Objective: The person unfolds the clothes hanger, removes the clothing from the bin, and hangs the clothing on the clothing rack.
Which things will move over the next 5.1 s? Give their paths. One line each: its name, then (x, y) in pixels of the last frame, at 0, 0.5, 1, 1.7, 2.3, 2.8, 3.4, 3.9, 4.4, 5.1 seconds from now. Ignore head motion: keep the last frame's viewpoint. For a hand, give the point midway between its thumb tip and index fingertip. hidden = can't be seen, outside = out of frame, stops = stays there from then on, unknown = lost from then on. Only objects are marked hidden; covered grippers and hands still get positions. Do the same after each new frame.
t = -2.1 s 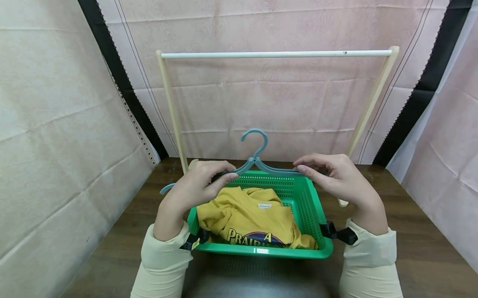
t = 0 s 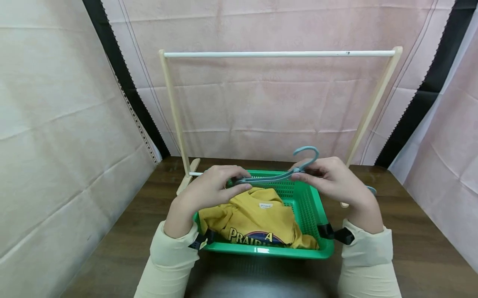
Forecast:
light blue folding clothes hanger: (297, 170) (320, 162) (330, 163) (328, 163) (332, 162) (333, 163) (328, 165) (318, 165) (308, 165) (301, 162)
left hand: (248, 185) (234, 191) (236, 197) (237, 191) (234, 181) (227, 178) (225, 180) (231, 181) (237, 181) (237, 179)
right hand: (293, 178) (318, 169) (329, 168) (328, 169) (329, 168) (331, 170) (327, 172) (316, 172) (307, 172) (300, 170)

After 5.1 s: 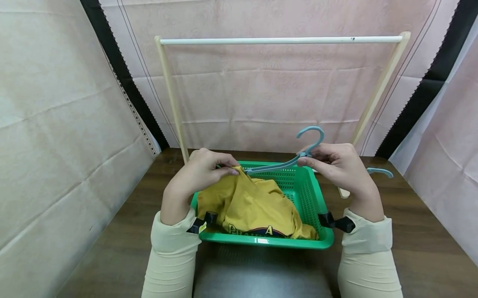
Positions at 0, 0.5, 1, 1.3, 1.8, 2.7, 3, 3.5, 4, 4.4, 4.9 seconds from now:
light blue folding clothes hanger: (302, 155) (300, 155) (299, 155) (298, 157) (293, 156) (293, 156) (284, 159) (287, 156) (291, 154) (284, 158) (273, 162)
left hand: (237, 171) (239, 173) (241, 171) (239, 163) (253, 170) (250, 169) (258, 172) (255, 167) (248, 169) (254, 172) (258, 171)
right hand: (302, 163) (299, 163) (298, 163) (296, 163) (290, 163) (290, 161) (281, 164) (283, 162) (286, 160) (279, 164) (269, 166)

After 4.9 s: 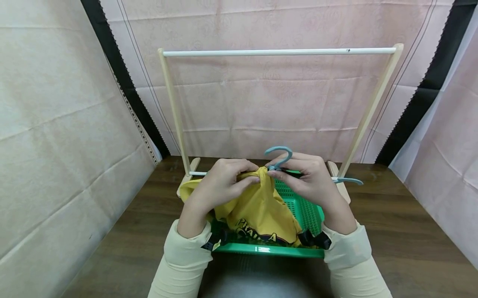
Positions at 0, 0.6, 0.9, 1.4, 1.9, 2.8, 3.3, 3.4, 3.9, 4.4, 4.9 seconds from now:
light blue folding clothes hanger: (273, 168) (271, 167) (271, 165) (265, 161) (263, 159) (235, 146) (219, 144) (216, 144) (214, 148) (220, 152) (228, 154)
yellow printed T-shirt: (257, 211) (258, 211) (256, 211) (254, 209) (252, 209) (248, 203) (248, 200) (249, 198) (248, 197) (250, 198) (253, 199)
left hand: (258, 177) (259, 177) (258, 175) (253, 171) (251, 171) (228, 159) (212, 157) (209, 157) (205, 162) (210, 166) (218, 167)
right hand: (269, 173) (267, 170) (273, 170) (282, 178) (262, 197) (286, 194) (302, 187) (305, 184) (319, 170) (318, 166) (312, 158)

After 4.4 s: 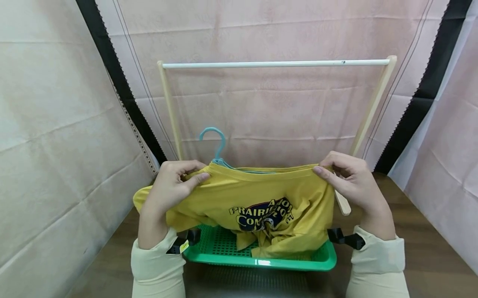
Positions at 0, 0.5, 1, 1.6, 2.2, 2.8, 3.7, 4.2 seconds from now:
light blue folding clothes hanger: (218, 161) (226, 163) (233, 164) (229, 163) (225, 160) (230, 163) (240, 168) (234, 163)
yellow printed T-shirt: (248, 207) (252, 208) (252, 215) stops
left hand: (208, 175) (217, 177) (223, 179) (218, 177) (216, 174) (221, 176) (230, 182) (225, 178)
right hand: (316, 175) (310, 167) (287, 176) (290, 179) (308, 176) (296, 178) (278, 179) (293, 181)

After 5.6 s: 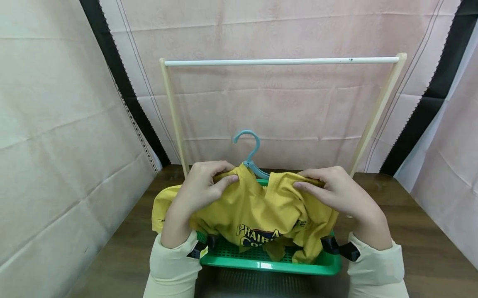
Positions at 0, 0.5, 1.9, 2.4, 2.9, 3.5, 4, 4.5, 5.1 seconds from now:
light blue folding clothes hanger: (248, 164) (249, 164) (267, 172) (264, 169) (269, 161) (295, 123) (311, 86) (307, 79) (305, 85)
yellow printed T-shirt: (256, 218) (256, 217) (264, 218) (263, 217) (264, 212) (278, 184) (293, 159) (291, 154) (290, 159)
left hand: (236, 178) (237, 178) (253, 183) (251, 181) (249, 173) (244, 172) stops
right hand: (293, 184) (286, 184) (277, 185) (295, 189) (298, 182) (319, 145) (336, 108) (332, 95) (330, 103)

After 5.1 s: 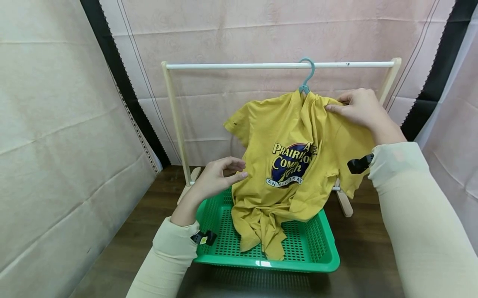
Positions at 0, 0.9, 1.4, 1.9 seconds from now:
left hand: (245, 170) (246, 170) (250, 165) (256, 159)
right hand: (328, 106) (328, 106) (324, 102) (315, 119)

